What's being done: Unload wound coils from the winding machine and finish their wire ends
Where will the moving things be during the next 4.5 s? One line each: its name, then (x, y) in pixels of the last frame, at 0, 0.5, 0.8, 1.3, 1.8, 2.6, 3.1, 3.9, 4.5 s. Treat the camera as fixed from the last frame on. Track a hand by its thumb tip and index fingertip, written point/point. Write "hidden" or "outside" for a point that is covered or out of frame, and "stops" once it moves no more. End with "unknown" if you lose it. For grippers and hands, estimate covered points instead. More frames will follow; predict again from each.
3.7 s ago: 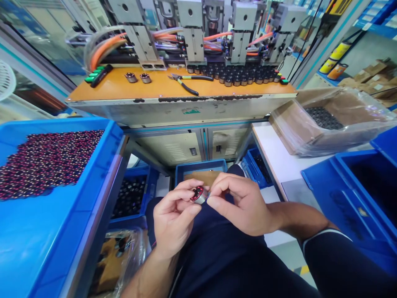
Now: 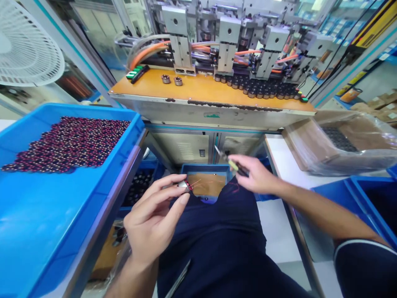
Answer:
red wire-wound stator coil: (184, 186) (196, 188) (196, 187) (198, 187) (199, 191) (205, 194) (202, 195) (180, 193) (180, 187)
green and black cutting pliers: (234, 166) (229, 210) (229, 209) (229, 209) (234, 201) (233, 210) (231, 211) (234, 202) (234, 199)
left hand: (186, 195)/(187, 190) (197, 198)/(200, 191) (197, 198)/(201, 190) (198, 198)/(203, 189) (199, 199)/(192, 194) (202, 204)/(189, 189) (199, 205)/(185, 188) (174, 199)/(176, 175) (176, 192)/(176, 173)
right hand: (238, 174)/(226, 160) (238, 228)/(215, 199) (237, 228)/(216, 199) (237, 227)/(215, 200) (240, 221)/(219, 194) (244, 233)/(217, 200) (240, 232)/(213, 204) (241, 222)/(220, 194) (240, 221)/(222, 198)

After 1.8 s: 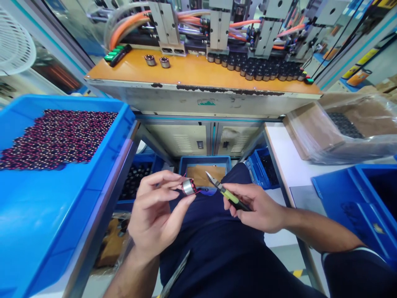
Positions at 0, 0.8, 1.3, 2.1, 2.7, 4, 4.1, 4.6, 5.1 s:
red wire-wound stator coil: (189, 187) (195, 190) (192, 191) (167, 190) (168, 183) (44, 176) (47, 172) (40, 173) hidden
green and black cutting pliers: (230, 195) (228, 205) (226, 206) (230, 196) (231, 192) (202, 65) (201, 65) (201, 65) (198, 69)
left hand: (191, 194)/(179, 192) (194, 200)/(173, 187) (191, 201)/(168, 186) (159, 197)/(164, 170) (162, 190)/(164, 168) (61, 168)/(61, 171) (62, 165)/(61, 168) (52, 166)/(50, 166) (46, 143)/(26, 135)
right hand: (236, 215)/(213, 189) (240, 228)/(209, 195) (235, 227)/(206, 200) (237, 216)/(214, 188) (235, 215)/(217, 192) (200, 71)/(203, 64) (200, 70)/(203, 64) (200, 71)/(203, 67) (195, 71)/(202, 68)

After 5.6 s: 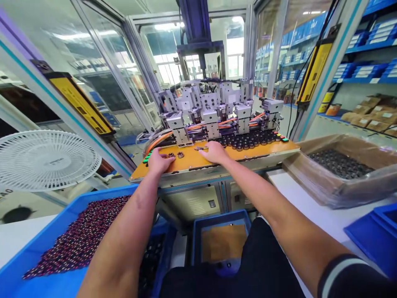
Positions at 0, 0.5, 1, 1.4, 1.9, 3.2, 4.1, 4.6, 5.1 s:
copper wire-wound stator coil: (171, 156) (144, 163) (189, 286) (207, 282) (211, 284) (219, 289) (230, 291) (230, 297) outside
left hand: (175, 158)/(163, 149) (158, 161)/(144, 153) (192, 296)/(161, 283) (212, 293)/(188, 270) (216, 296)/(191, 272) outside/(199, 271) outside/(227, 277) outside/(229, 282) outside/(239, 288)
right hand: (199, 150)/(205, 148) (201, 144)/(203, 139) (216, 283)/(199, 279) outside (237, 291)/outside (234, 274)/(241, 273) (238, 284)/(245, 293) (243, 283)/(254, 286) (223, 295)/(232, 294)

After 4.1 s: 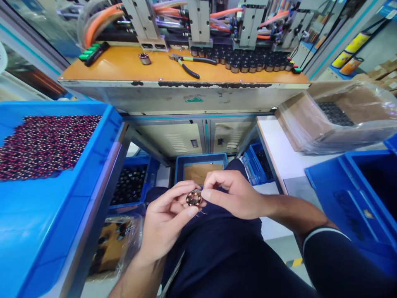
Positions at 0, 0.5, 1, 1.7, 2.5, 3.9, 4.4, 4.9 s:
copper wire-wound stator coil: (194, 199) (193, 203) (201, 211) (198, 209) (191, 210) (195, 212) (197, 198) (197, 210)
left hand: (197, 208)/(192, 189) (197, 213)/(194, 193) (202, 223)/(203, 197) (200, 216)/(197, 201) (198, 224)/(191, 196) (204, 228)/(200, 201) (196, 208)/(197, 194) (168, 227)/(196, 197)
right hand: (202, 194)/(209, 200) (208, 194)/(218, 197) (184, 200)/(194, 200) (203, 200)/(204, 204) (201, 207)/(206, 211) (205, 213)/(205, 210) (206, 200)/(207, 203) (206, 213)/(205, 213)

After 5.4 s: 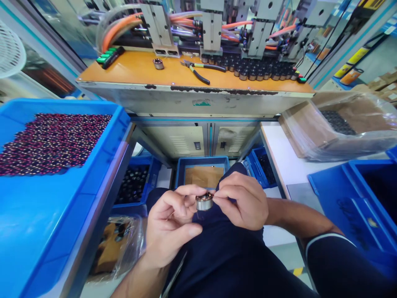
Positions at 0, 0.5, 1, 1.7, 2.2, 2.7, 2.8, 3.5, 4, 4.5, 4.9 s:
copper wire-wound stator coil: (204, 201) (202, 203) (208, 225) (208, 198) (203, 195) (203, 195) (203, 194) (202, 195) (201, 199) (194, 213) (182, 195)
left hand: (202, 227)/(185, 217) (204, 219)/(198, 202) (197, 221)/(215, 217) (201, 201)/(210, 195) (204, 202)/(191, 193) (203, 206)/(195, 195) (194, 196)/(191, 188) (210, 202)/(208, 188) (204, 212)/(203, 200) (201, 220)/(206, 208) (181, 206)/(182, 198)
right hand: (215, 197)/(215, 201) (220, 202)/(214, 207) (219, 221)/(213, 229) (216, 194)/(217, 200) (215, 191)/(220, 198) (202, 209)/(199, 202) (203, 208)/(200, 194) (211, 206)/(206, 200) (222, 196)/(220, 203) unknown

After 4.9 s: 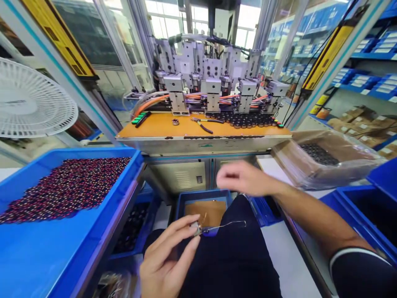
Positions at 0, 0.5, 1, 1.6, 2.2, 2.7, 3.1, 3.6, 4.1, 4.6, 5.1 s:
copper wire-wound stator coil: (197, 228) (176, 217) (181, 220) (190, 222) (193, 218) (198, 222) (200, 222) (199, 223) (198, 223) (188, 224) (183, 220)
green and black cutting pliers: (204, 123) (201, 121) (224, 175) (227, 238) (228, 237) (233, 232) (232, 237) (229, 236) (228, 235) (227, 203) (200, 121)
left hand: (195, 240)/(198, 230) (178, 228)/(177, 220) (183, 232)/(183, 224) (192, 234)/(194, 226) (194, 231)/(197, 222) (200, 232)/(185, 228) (200, 236)/(184, 230) (200, 235)/(183, 232) (197, 235)/(183, 229) (185, 232)/(180, 212) (179, 225)/(179, 210)
right hand: (215, 181)/(219, 185) (194, 128)/(205, 123) (229, 185)/(218, 174) (240, 265)/(215, 228) (240, 261)/(215, 227) (244, 255)/(218, 223) (248, 260)/(218, 226) (244, 261)/(215, 225) (241, 257)/(212, 226) (235, 212)/(215, 193) (205, 128)/(205, 126)

